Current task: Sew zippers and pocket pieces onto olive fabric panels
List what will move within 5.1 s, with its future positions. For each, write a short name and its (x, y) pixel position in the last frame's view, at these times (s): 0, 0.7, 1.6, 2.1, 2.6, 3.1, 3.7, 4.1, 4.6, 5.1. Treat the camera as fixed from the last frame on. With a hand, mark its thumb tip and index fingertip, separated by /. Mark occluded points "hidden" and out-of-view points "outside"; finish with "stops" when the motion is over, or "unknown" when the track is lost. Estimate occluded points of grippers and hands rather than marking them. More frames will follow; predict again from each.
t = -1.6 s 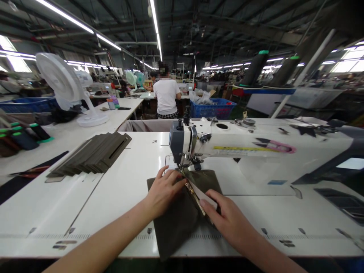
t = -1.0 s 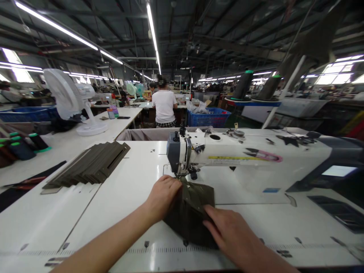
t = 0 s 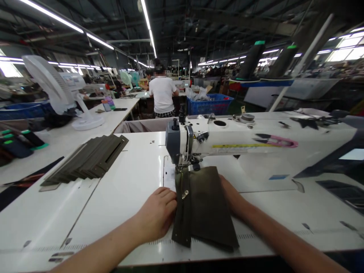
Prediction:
olive zippered pocket panel with slotted facing: (202, 206) (206, 203) (201, 207) (203, 207) (203, 195) (204, 195) (203, 193) (203, 185) (199, 178) (197, 179)
left hand: (173, 210)/(179, 213) (179, 189)/(182, 190) (178, 187)/(185, 183) (179, 186)/(185, 183) (178, 188)/(185, 184) (177, 194)/(184, 190) (178, 194)/(184, 190) (178, 187)/(185, 183) (179, 182)/(183, 179) (178, 182)/(182, 179)

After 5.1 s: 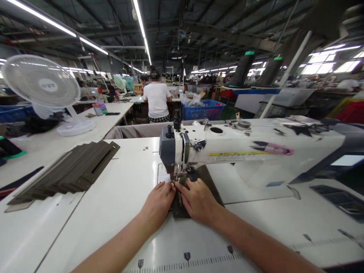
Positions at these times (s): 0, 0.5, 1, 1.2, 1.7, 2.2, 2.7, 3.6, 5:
olive zippered pocket panel with slotted facing: (195, 190) (191, 191) (191, 191) (192, 191) (190, 189) (193, 188) (196, 187) (197, 179) (197, 177)
right hand: (182, 194)/(177, 185) (180, 186)/(179, 182) (181, 183)/(183, 185) stops

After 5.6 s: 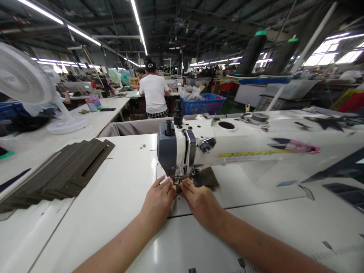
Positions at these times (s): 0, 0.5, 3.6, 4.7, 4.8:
olive zippered pocket panel with slotted facing: (199, 179) (199, 178) (213, 211) (209, 211) (209, 209)
left hand: (176, 191)/(178, 192) (176, 189)/(177, 189) (179, 203)/(181, 200) (176, 190)/(176, 193) (176, 190)/(176, 193)

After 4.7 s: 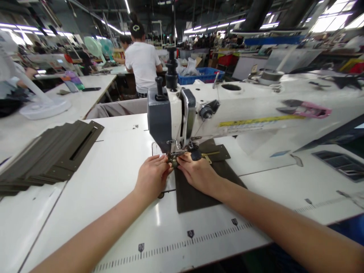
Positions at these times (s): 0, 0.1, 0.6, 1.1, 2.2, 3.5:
olive zippered pocket panel with slotted facing: (205, 182) (205, 181) (204, 179) (205, 179) (228, 227) hidden
left hand: (171, 167)/(172, 170) (171, 166)/(171, 169) (170, 166)/(172, 167) (170, 166)/(172, 168) (177, 223)/(186, 202) unknown
right hand: (180, 166)/(176, 164) (180, 165)/(177, 164) (179, 163)/(177, 164) (180, 165)/(175, 163) (192, 230)/(198, 193) outside/(147, 258)

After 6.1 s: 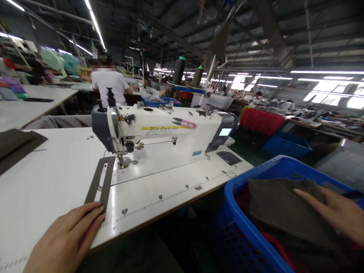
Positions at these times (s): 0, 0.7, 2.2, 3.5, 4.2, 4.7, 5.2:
olive slotted fabric strip: (101, 184) (96, 183) (96, 180) (95, 193) (93, 216) (100, 209) (95, 208)
olive pocket piece with gold zipper: (290, 211) (160, 173) (156, 202) (154, 196) (151, 196) (148, 196) (150, 198)
left hand: (99, 224)/(105, 211) (109, 214)/(116, 204) (137, 226)/(138, 184) (98, 238)/(102, 186) (74, 246)/(99, 209) (85, 216)/(100, 200) (87, 191)/(103, 180)
right hand: (298, 189)/(298, 192) (167, 189)/(167, 185) (165, 167)/(172, 173) (141, 194)/(137, 179) (140, 207)/(131, 191) (124, 224)/(123, 227) (135, 190)/(128, 180)

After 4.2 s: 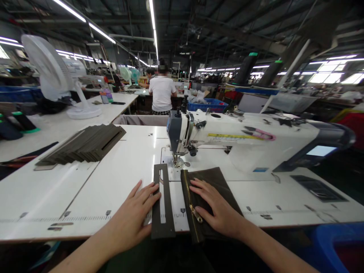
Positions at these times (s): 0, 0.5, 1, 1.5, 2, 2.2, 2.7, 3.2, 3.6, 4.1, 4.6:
olive slotted fabric strip: (162, 200) (164, 195) (159, 193) (185, 202) (187, 199) (185, 190) (187, 192) (185, 199) (180, 190) (180, 189) (180, 187)
olive pocket piece with gold zipper: (209, 201) (210, 202) (207, 203) (206, 197) (207, 194) (207, 191) (206, 192) (207, 198) (200, 188) (199, 185) (199, 185)
left hand: (149, 219)/(165, 196) (154, 197)/(163, 188) (154, 177)/(164, 171) (178, 181)/(183, 180) (178, 182)/(181, 179) (178, 182)/(183, 176) (178, 183)/(185, 177) (176, 184)/(184, 178) (173, 173)/(180, 169) stops
right hand: (198, 208)/(189, 189) (189, 220)/(186, 221) (192, 190)/(184, 177) (193, 189)/(181, 176) (187, 183)/(181, 169) (186, 184)/(180, 168) (189, 182)/(185, 168) (192, 192)/(180, 175) (185, 181)/(177, 167) stops

